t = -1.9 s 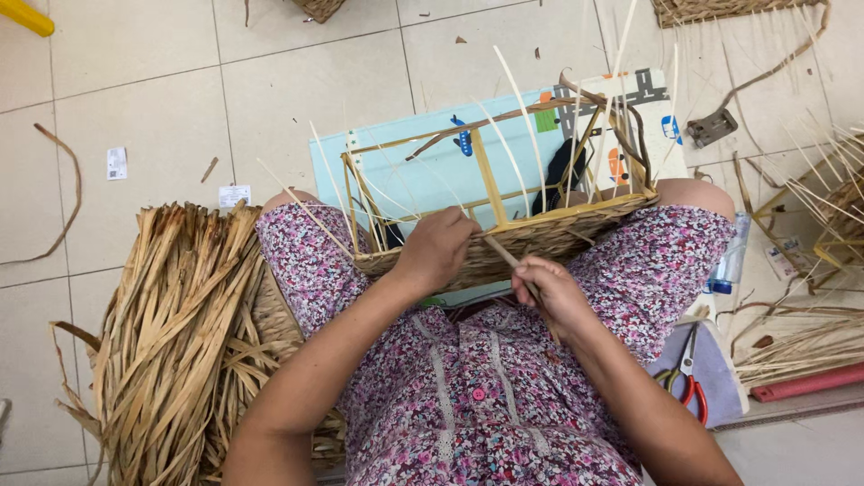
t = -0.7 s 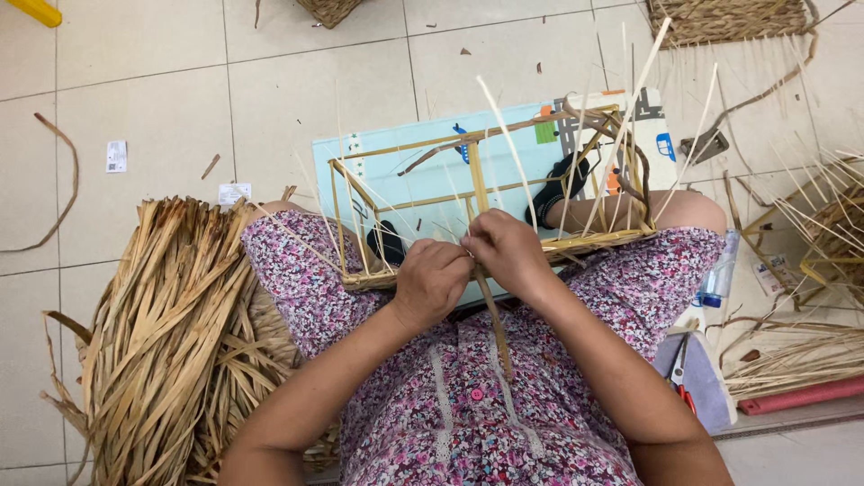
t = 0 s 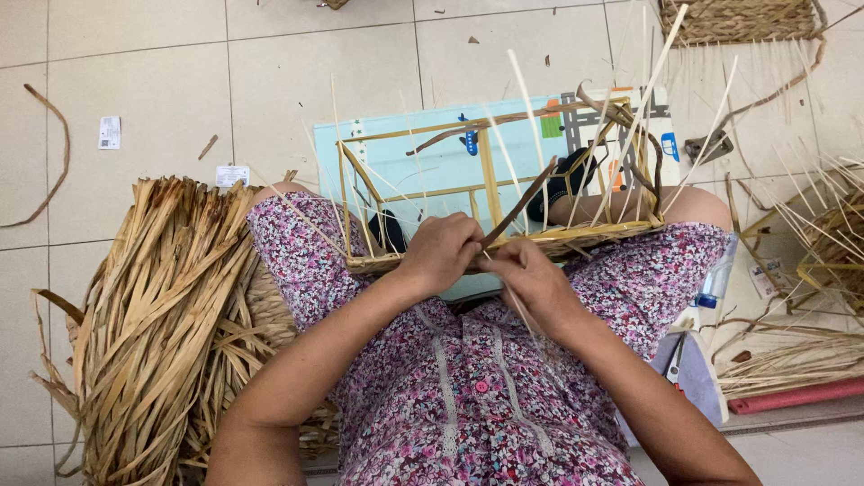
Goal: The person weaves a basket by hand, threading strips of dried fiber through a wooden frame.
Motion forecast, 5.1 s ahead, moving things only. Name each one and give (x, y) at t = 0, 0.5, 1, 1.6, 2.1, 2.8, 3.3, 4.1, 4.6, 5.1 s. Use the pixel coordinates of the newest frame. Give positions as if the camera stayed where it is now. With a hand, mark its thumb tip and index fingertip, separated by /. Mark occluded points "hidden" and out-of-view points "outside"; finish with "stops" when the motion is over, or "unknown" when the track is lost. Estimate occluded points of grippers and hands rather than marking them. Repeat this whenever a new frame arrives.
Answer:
dried brown fiber strip: (518, 207) (495, 237) (493, 238) (500, 231) (494, 266) (511, 261) (519, 260) (499, 242) (489, 228) (489, 229)
left hand: (478, 246)/(475, 248) (480, 250)/(479, 250) (478, 256)/(483, 251) (484, 248)/(482, 241) (481, 251)/(476, 246) (498, 252)/(493, 245) (479, 229)/(449, 175) (484, 247)/(484, 240) (479, 250)/(480, 246) (482, 243)/(474, 236)
right hand: (503, 280)/(487, 263) (489, 216)/(478, 201) (491, 226)/(490, 219) (498, 266)/(500, 256) (502, 298)/(504, 296) (516, 273)/(509, 279) (526, 273)/(515, 276) (492, 215)/(481, 198) (495, 222)/(475, 197) (496, 259)/(496, 249)

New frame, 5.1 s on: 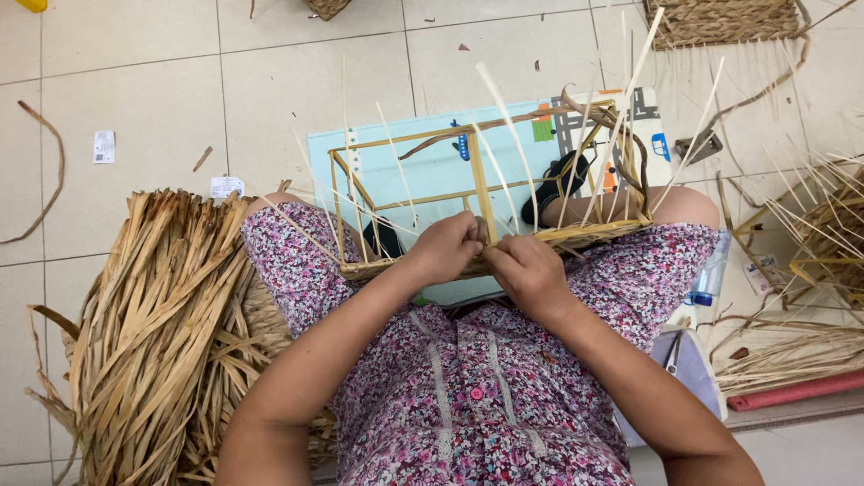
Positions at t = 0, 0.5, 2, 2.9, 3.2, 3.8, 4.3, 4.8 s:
dried brown fiber strip: (483, 232) (490, 275) (514, 219) (500, 244) (497, 250) (516, 214) (509, 236) (501, 243)
left hand: (478, 247)/(470, 239) (481, 245)/(469, 237) (496, 229)/(497, 223) (481, 248)/(490, 241) (479, 248)/(489, 236) (499, 233)/(499, 222) (504, 233)/(507, 232) (487, 237)/(493, 237)
right hand: (491, 262)/(491, 252) (500, 323)/(505, 318) (506, 266)/(507, 236) (501, 256)/(506, 247) (501, 260)/(511, 253) (535, 240)/(521, 245) (525, 244)/(519, 241) (511, 259)/(510, 262)

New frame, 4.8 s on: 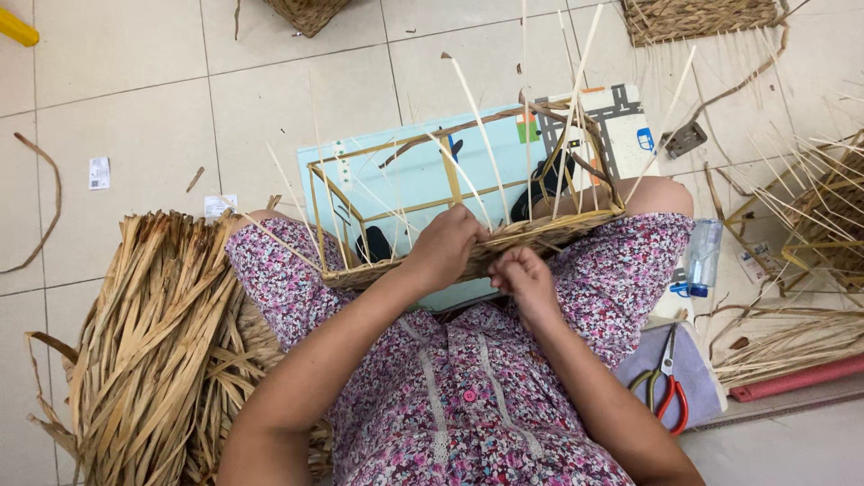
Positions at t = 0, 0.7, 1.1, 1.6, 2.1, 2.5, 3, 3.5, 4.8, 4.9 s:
dried brown fiber strip: (489, 243) (492, 237) (496, 226) (492, 233) (492, 246) (490, 247) (496, 245) (497, 246) (499, 230) (503, 224)
left hand: (474, 239)/(480, 237) (488, 243)/(487, 232) (485, 238)/(484, 234) (486, 236)/(481, 232) (485, 247)/(485, 242) (482, 239)/(484, 234) (495, 237)/(492, 231) (490, 256)/(493, 243) (490, 234)/(489, 230) (492, 232)/(492, 229)
right hand: (501, 259)/(500, 262) (508, 244)/(502, 232) (494, 238)/(498, 235) (498, 234)/(501, 233) (503, 229)/(496, 221) (495, 264)/(491, 267) (507, 256)/(503, 247) (506, 248)/(508, 248) (508, 229)/(507, 222) (521, 231)/(529, 225)

